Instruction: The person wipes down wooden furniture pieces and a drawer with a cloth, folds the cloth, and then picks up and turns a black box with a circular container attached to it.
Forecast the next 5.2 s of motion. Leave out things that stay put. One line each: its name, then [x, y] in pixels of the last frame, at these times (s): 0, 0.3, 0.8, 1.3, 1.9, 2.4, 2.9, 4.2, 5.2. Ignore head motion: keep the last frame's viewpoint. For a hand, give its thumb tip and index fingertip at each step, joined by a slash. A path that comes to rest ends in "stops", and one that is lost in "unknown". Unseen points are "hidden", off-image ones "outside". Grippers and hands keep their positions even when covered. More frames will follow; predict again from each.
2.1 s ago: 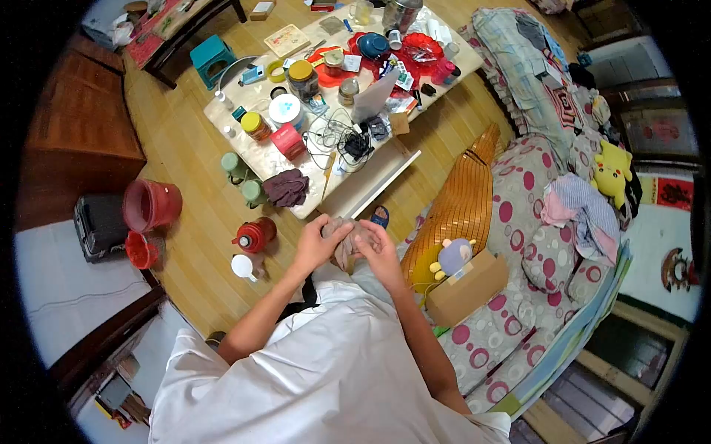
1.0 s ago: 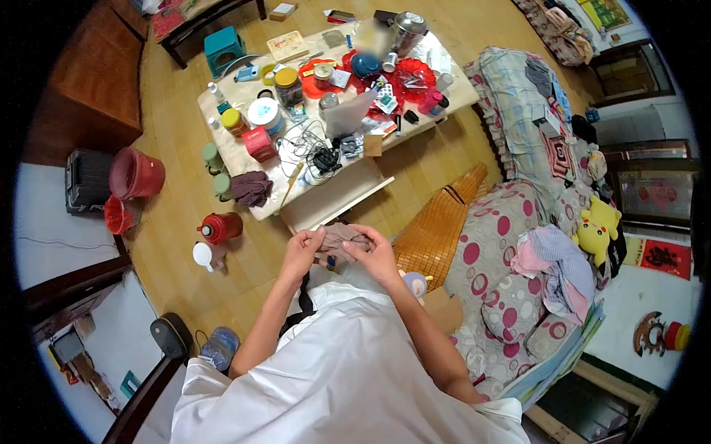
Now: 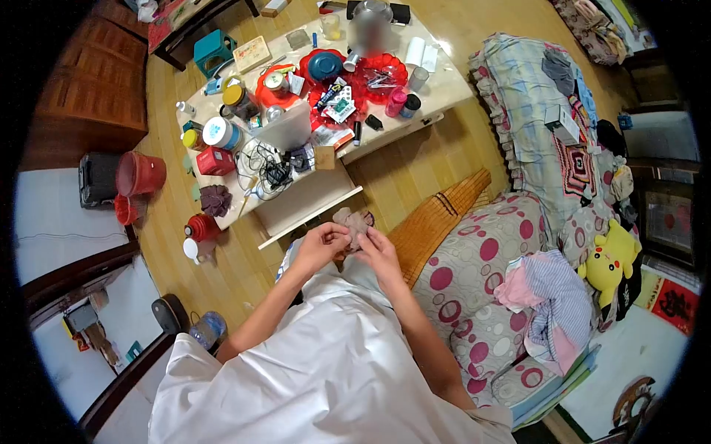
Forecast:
small brownish-pink cloth: [352, 225] [368, 211] [382, 178] [461, 141] [506, 105] [515, 72] [540, 58] [526, 84] [516, 44]
left hand: [348, 235]/[348, 231] [358, 224]/[351, 217] [380, 175]/[375, 177] [458, 148]/[450, 140] [499, 103]/[492, 109] [504, 66]/[503, 72] [539, 55]/[530, 56] [529, 85]/[521, 89] [517, 41]/[515, 47]
right hand: [360, 234]/[363, 226] [377, 220]/[379, 208] [396, 187]/[399, 182] [467, 144]/[464, 144] [511, 103]/[504, 107] [521, 71]/[515, 77] [542, 58]/[533, 59] [536, 83]/[524, 78] [519, 39]/[509, 42]

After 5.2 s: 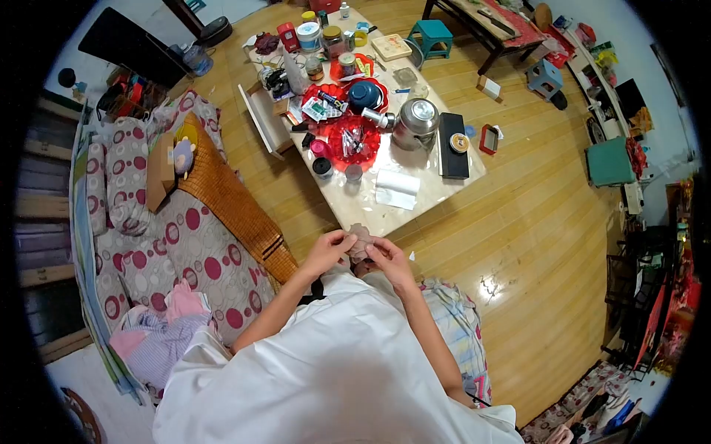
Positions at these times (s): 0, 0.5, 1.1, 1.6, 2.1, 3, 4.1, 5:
small brownish-pink cloth: [360, 241] [381, 238] [384, 235] [427, 218] [430, 202] [428, 184] stops
long black box: [453, 145] [453, 145] [453, 145] [453, 145] [453, 145] [453, 145] [474, 141] [544, 169]
round tin with orange lid: [459, 143] [459, 143] [459, 143] [459, 143] [459, 143] [459, 143] [478, 144] [550, 173]
left hand: [354, 234]/[356, 239] [372, 226]/[368, 224] [382, 211]/[380, 216] [443, 194]/[438, 198] [445, 186]/[436, 189] [441, 160]/[443, 170] [479, 140]/[461, 143] [551, 171]/[529, 168]
right hand: [368, 244]/[367, 236] [382, 240]/[386, 229] [389, 220]/[393, 215] [450, 207]/[450, 200] [455, 189]/[452, 187] [467, 166]/[468, 165] [481, 144]/[479, 145] [558, 178]/[557, 174]

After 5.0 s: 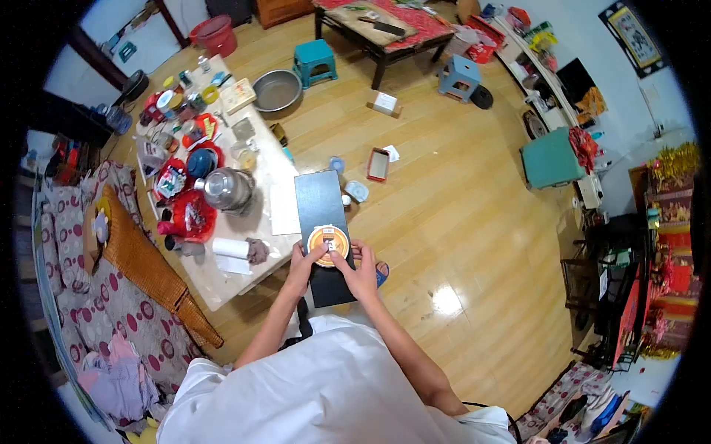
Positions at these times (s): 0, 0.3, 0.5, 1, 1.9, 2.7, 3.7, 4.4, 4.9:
long black box: [324, 239] [435, 233] [468, 220] [491, 151] [441, 34] outside [254, 11] outside outside
round tin with orange lid: [328, 245] [434, 242] [469, 227] [493, 155] [444, 36] outside [259, 8] outside outside
left hand: [323, 244]/[309, 237] [439, 236]/[420, 228] [474, 220]/[450, 214] [496, 144]/[474, 150] [445, 27]/[428, 39] outside/[294, 11] outside/[247, 20] outside outside
right hand: [335, 253]/[353, 240] [443, 243]/[452, 231] [482, 224]/[484, 218] [505, 151]/[506, 155] [453, 29]/[443, 30] outside [254, 5]/[255, 16] outside outside

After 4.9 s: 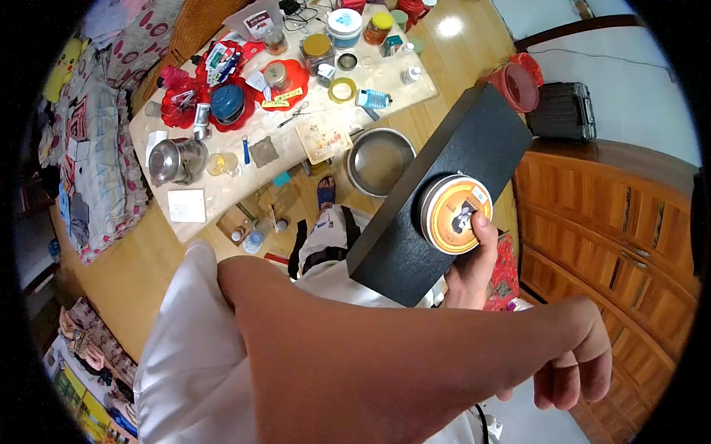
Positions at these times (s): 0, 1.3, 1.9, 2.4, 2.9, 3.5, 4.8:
long black box: [442, 198] [586, 79] [575, 15] outside outside hidden hidden
round tin with orange lid: [458, 214] [589, 84] [575, 17] outside outside hidden hidden
left hand: outside/[579, 421] [598, 77]/[570, 69] [581, 13]/[561, 7] outside outside unknown
right hand: [478, 210]/[456, 192] [595, 82]/[584, 81] [585, 15]/[575, 22] outside outside unknown

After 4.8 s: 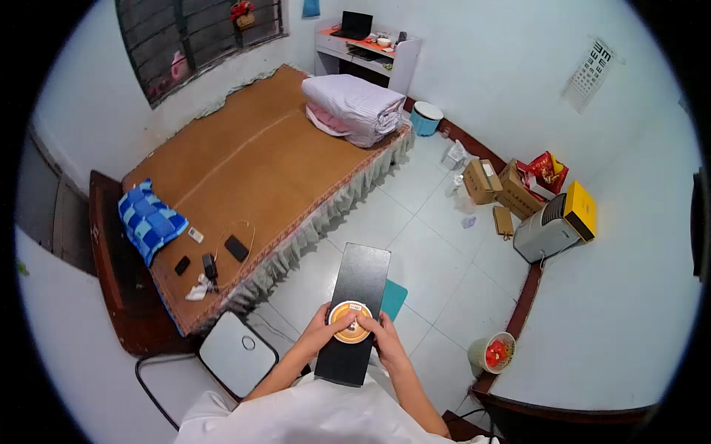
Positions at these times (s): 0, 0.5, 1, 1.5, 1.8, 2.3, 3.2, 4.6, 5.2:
long black box: [353, 314] [381, 197] [405, 123] [433, 104] [451, 96] [461, 85] [458, 65] [428, 44] [410, 40]
round tin with orange lid: [350, 322] [379, 200] [403, 125] [432, 105] [450, 97] [460, 86] [459, 67] [432, 47] [415, 38]
left hand: [352, 311]/[338, 302] [381, 185]/[371, 196] [406, 112]/[401, 125] [436, 94]/[426, 108] [452, 88]/[441, 99] [462, 77]/[453, 87] [456, 56]/[450, 63] [418, 35]/[410, 39] [388, 31]/[384, 37]
right hand: [361, 314]/[371, 307] [389, 188]/[394, 204] [410, 115]/[418, 139] [442, 102]/[438, 110] [459, 91]/[455, 100] [467, 84]/[463, 89] [462, 66]/[459, 71] [431, 40]/[429, 49] [413, 33]/[408, 40]

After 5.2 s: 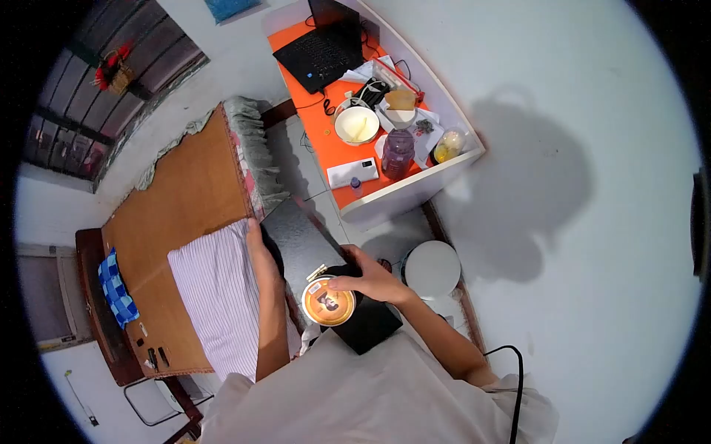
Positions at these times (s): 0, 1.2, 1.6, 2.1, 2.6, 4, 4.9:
long black box: [328, 276] [259, 210] [239, 215] [246, 231] [314, 266] [264, 285] [249, 287]
round tin with orange lid: [329, 301] [247, 225] [232, 229] [239, 246] [311, 282] [262, 295] [248, 301]
left hand: [252, 220]/[261, 213] [242, 182]/[264, 189] [213, 192]/[240, 197] [218, 213]/[244, 217] [275, 253]/[302, 255] [257, 296]/[264, 284] [243, 305]/[245, 286]
right hand: [330, 282]/[342, 246] [250, 207]/[287, 200] [229, 210]/[267, 203] [237, 228]/[260, 217] [314, 262]/[329, 247] [256, 289]/[281, 270] [243, 304]/[273, 277]

